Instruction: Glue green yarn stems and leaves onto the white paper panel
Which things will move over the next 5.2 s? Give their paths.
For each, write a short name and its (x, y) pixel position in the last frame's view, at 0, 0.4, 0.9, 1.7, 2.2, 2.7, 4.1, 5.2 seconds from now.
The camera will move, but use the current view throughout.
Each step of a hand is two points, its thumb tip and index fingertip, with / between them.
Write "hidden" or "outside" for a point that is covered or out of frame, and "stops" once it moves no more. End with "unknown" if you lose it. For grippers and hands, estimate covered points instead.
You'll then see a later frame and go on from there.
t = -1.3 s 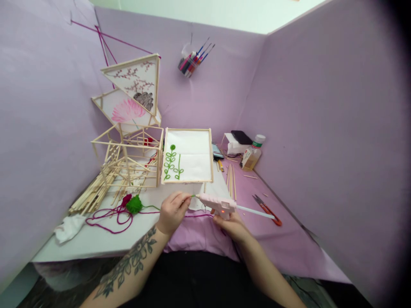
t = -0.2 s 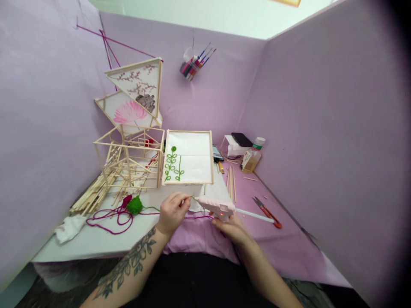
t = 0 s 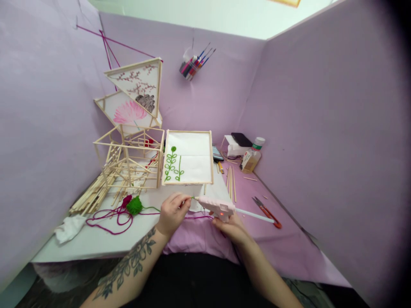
pink hot glue gun: (220, 207) (230, 204) (247, 196) stops
small green yarn piece: (192, 198) (194, 200) (175, 159) (178, 169) stops
left hand: (189, 200)/(191, 199) (190, 203)/(193, 200) (172, 161)/(171, 163) (174, 167)/(172, 169) (176, 167)/(173, 169) (177, 166)/(174, 169) (176, 165)/(174, 168) (175, 168)/(177, 170)
right hand: (211, 220)/(211, 214) (221, 215)/(218, 209) (238, 207)/(232, 202) stops

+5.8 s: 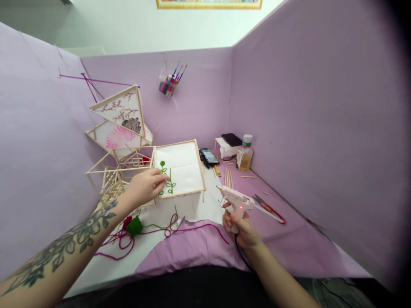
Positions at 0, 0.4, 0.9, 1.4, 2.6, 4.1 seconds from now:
pink hot glue gun: (239, 199) (239, 199) (239, 199) (236, 195) (231, 193) (231, 193)
left hand: (164, 181)/(169, 180) (164, 181)/(168, 180) (155, 196)/(150, 201) (177, 210)/(174, 214) (177, 209)/(180, 208) (180, 216)/(181, 219)
right hand: (231, 213)/(226, 207) (231, 213)/(226, 207) (231, 213)/(226, 208) (232, 208)/(228, 203) (205, 210)/(203, 214) (272, 211)/(273, 212)

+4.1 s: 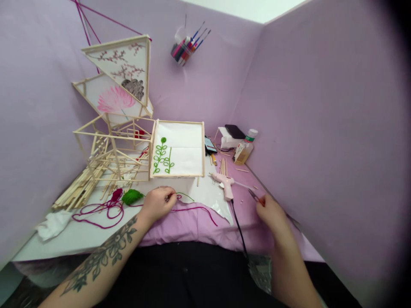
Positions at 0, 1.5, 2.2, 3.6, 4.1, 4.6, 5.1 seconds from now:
red thread snips: (256, 198) hidden (264, 203) stops
small green yarn piece: hidden (191, 198) (193, 194) (189, 186) (192, 188) (198, 187) (195, 194)
left hand: (174, 195)/(175, 198) (168, 190)/(169, 187) (187, 192)/(189, 195) (182, 188)/(184, 187) (186, 190)/(188, 188) (186, 189)/(186, 187) (186, 190)/(185, 191)
right hand: (259, 203)/(259, 204) (241, 199)/(238, 192) (202, 197)/(196, 195) (199, 193)/(195, 190) (202, 186)/(202, 190) (202, 186)/(199, 187) (202, 192)/(201, 193)

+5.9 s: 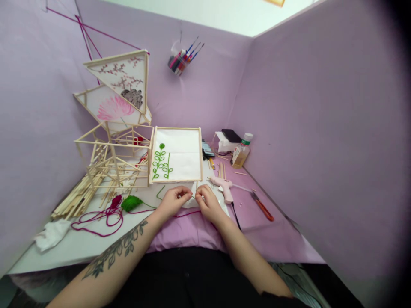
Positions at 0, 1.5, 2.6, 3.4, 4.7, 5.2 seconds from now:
left hand: (192, 194)/(192, 195) (193, 200)/(192, 195) (197, 207)/(195, 197) (193, 200)/(196, 198) stops
right hand: (199, 195)/(198, 199) (195, 197)/(192, 198) (194, 204)/(197, 207) (197, 198)/(198, 201) (196, 198)/(192, 195) (198, 197)/(195, 199)

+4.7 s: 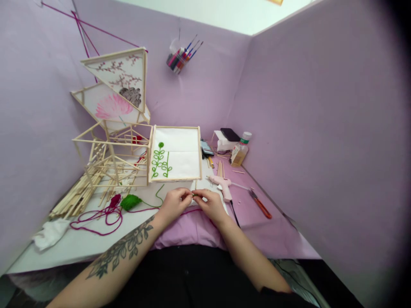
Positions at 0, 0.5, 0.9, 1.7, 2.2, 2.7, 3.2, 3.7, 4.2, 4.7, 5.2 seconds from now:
small green yarn piece: (193, 194) (194, 194) (194, 195) (195, 195) (194, 194) (192, 197) (194, 195) (194, 195) (194, 197) (192, 195) (153, 180)
left hand: (191, 196)/(192, 197) (191, 196)/(194, 196) (192, 197)/(195, 195) (192, 197)/(196, 195) (190, 196)/(192, 198) (190, 198)/(191, 201) (192, 198)/(194, 198) (192, 199)/(194, 197) (191, 199)/(193, 199) (189, 196)/(191, 198) (152, 184)/(152, 182)
right hand: (195, 197)/(191, 194) (197, 195)/(194, 198) (197, 196)/(195, 199) (196, 197)/(195, 199) (197, 197)/(194, 191) (195, 197)/(190, 197) (197, 196)/(194, 197) (196, 196)/(194, 198) (202, 193)/(199, 190) (222, 186)/(224, 185) unknown

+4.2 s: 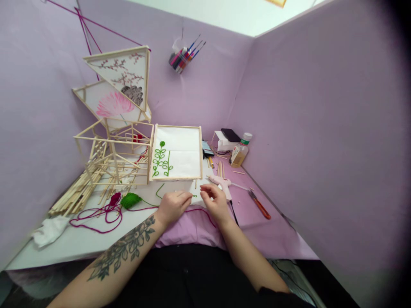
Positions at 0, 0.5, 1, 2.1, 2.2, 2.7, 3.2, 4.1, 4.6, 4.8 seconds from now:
pink hot glue gun: (223, 183) (221, 182) hidden (193, 175) (193, 175) (193, 175) (193, 174) (245, 163) (220, 185) (220, 185)
small green yarn piece: (195, 196) (193, 194) (155, 179) (163, 189) (163, 189) (164, 190) (165, 190) (165, 190) (172, 194) (187, 202)
left hand: (191, 198)/(193, 198) (189, 195)/(191, 197) (154, 183)/(153, 181) (158, 192)/(161, 189) (158, 193)/(161, 189) (159, 193)/(162, 190) (159, 193)/(162, 190) (160, 193)/(163, 190) (168, 196)/(169, 196) (183, 204)/(184, 207)
right hand: (202, 192)/(200, 189) (222, 186)/(224, 185) unknown

